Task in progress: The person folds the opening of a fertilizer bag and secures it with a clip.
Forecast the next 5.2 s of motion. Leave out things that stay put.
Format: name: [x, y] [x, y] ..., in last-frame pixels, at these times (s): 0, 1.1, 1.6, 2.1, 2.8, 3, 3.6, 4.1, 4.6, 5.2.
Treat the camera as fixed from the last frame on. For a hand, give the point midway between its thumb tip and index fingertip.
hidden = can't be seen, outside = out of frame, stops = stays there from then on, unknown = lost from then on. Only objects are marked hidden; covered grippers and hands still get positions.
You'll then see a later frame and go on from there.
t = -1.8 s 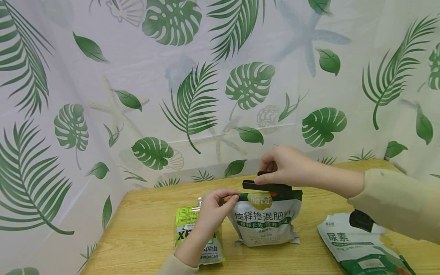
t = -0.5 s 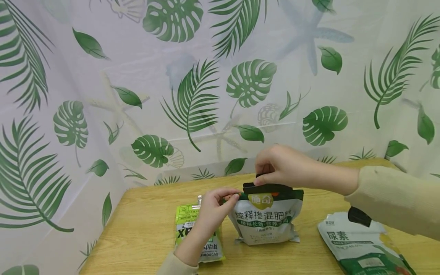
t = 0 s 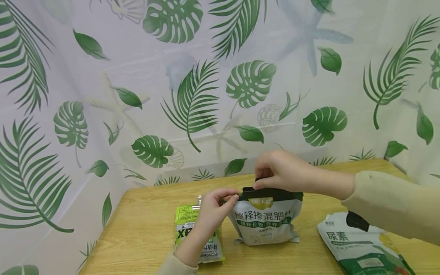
right hand: [261, 183] [259, 186] [257, 185] [258, 185] [260, 185] [263, 184] [272, 187] [278, 190] [284, 192] [282, 196]

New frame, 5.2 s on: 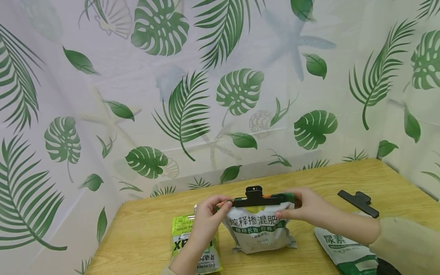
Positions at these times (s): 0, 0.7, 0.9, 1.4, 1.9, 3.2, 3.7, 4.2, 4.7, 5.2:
black plastic bag clip: [255, 199] [254, 192] [254, 193] [254, 192] [254, 192] [255, 189] [254, 191] [254, 192] [254, 197] [255, 200]
left hand: [240, 196] [238, 198] [239, 200] [242, 213] [244, 216] [245, 215] [245, 217] stops
right hand: [276, 200] [281, 205] [281, 205] [281, 203] [280, 208] [280, 211] [278, 214] [277, 213] [277, 215] [279, 216]

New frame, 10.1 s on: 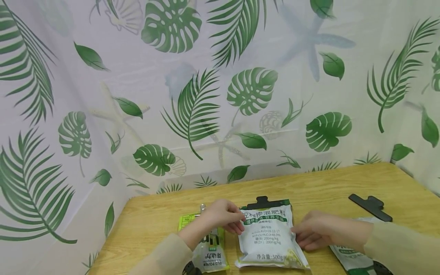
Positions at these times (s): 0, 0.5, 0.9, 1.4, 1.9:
left hand: [250, 213] [262, 212] [276, 217] [292, 224] [304, 227]
right hand: [294, 224] [299, 219] [308, 215] [324, 215] [339, 214]

